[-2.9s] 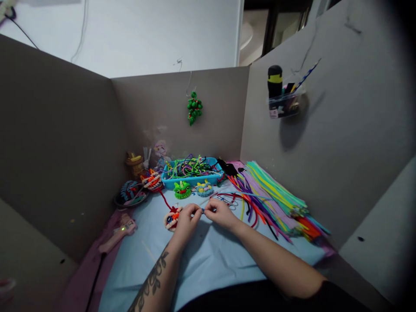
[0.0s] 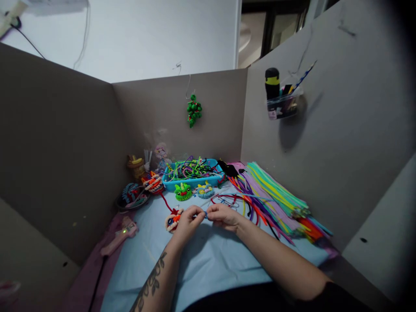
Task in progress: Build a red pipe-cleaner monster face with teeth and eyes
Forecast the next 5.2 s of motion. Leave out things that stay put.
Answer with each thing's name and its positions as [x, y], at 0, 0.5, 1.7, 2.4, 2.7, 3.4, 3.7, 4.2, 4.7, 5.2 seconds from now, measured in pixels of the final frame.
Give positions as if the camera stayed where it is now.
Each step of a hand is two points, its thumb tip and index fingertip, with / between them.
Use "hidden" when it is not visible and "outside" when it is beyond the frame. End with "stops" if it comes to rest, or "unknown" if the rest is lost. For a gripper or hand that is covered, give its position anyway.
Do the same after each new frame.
left hand: [204, 213]/[204, 218] [203, 215]/[203, 219] [204, 212]/[202, 218] [201, 214]/[204, 211] [203, 214]/[202, 211] [203, 215]/[203, 212] [201, 214]/[205, 213] [201, 208]/[200, 213] [203, 210]/[201, 214] [201, 212]/[202, 209]
right hand: [207, 217]/[210, 217] [206, 217]/[209, 217] [205, 216]/[208, 219] [207, 212]/[208, 217] stops

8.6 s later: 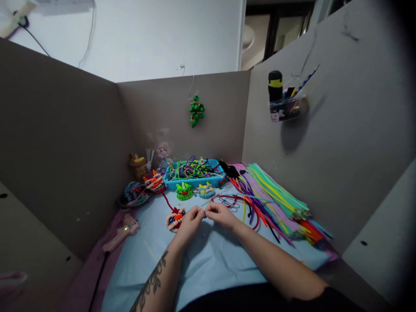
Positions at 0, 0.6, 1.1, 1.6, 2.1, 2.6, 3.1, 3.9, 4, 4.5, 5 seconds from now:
small blue pipe-cleaner piece: [205, 213] [204, 213] [202, 212] [177, 208] [175, 212] [176, 213] [177, 211] hidden hidden hidden [177, 214]
left hand: [205, 211]/[202, 219] [203, 212]/[199, 218] [202, 212]/[200, 220] [166, 208]/[167, 206] [170, 214]/[172, 208] [170, 216]/[173, 210] [168, 215]/[172, 210] [174, 212]/[176, 211] [175, 211]/[177, 212] [176, 211]/[178, 214] [170, 216]/[172, 214]
right hand: [205, 214]/[208, 216] [204, 211]/[207, 215] [204, 213]/[206, 216] [179, 208]/[180, 209] [179, 210]/[179, 212] [179, 213]/[177, 211] [182, 211]/[178, 211] [180, 213]/[177, 212] [179, 214]/[177, 212] [181, 217]/[177, 215] [184, 213]/[180, 213]

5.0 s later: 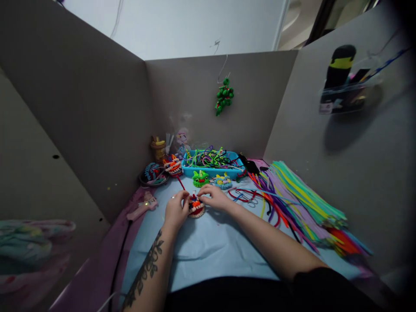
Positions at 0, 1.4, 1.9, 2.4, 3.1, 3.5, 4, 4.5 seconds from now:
left hand: [188, 198]/[190, 197] [190, 200]/[188, 194] [186, 205]/[194, 205] [187, 206]/[195, 206] [188, 203]/[197, 203] [186, 204]/[196, 203] [186, 205]/[195, 205] [179, 199]/[184, 194]

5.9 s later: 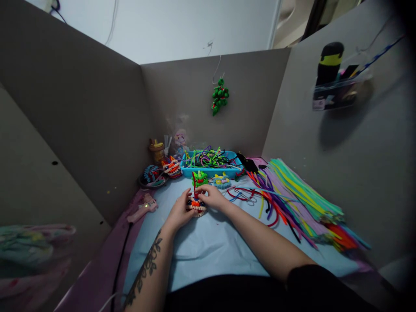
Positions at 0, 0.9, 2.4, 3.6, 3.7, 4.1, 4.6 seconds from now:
left hand: [193, 211]/[191, 190] [190, 201]/[197, 198] [186, 204]/[194, 200] [181, 202]/[188, 198] [180, 201]/[187, 197] [183, 202]/[189, 194] [185, 203]/[191, 195]
right hand: [200, 196]/[195, 195] [205, 201]/[198, 204] [201, 199]/[197, 201] [197, 196]/[194, 194] [195, 196]/[193, 197] [198, 194]/[194, 193] [201, 198]/[195, 193]

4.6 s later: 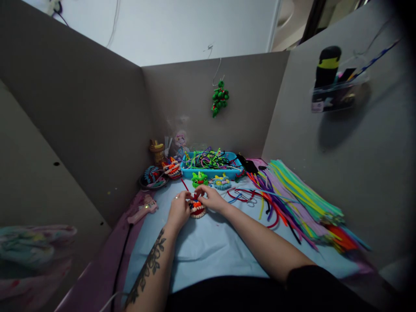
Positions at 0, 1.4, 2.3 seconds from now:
left hand: [186, 204]/[192, 196] [194, 196]/[193, 195] [185, 196]/[189, 195]

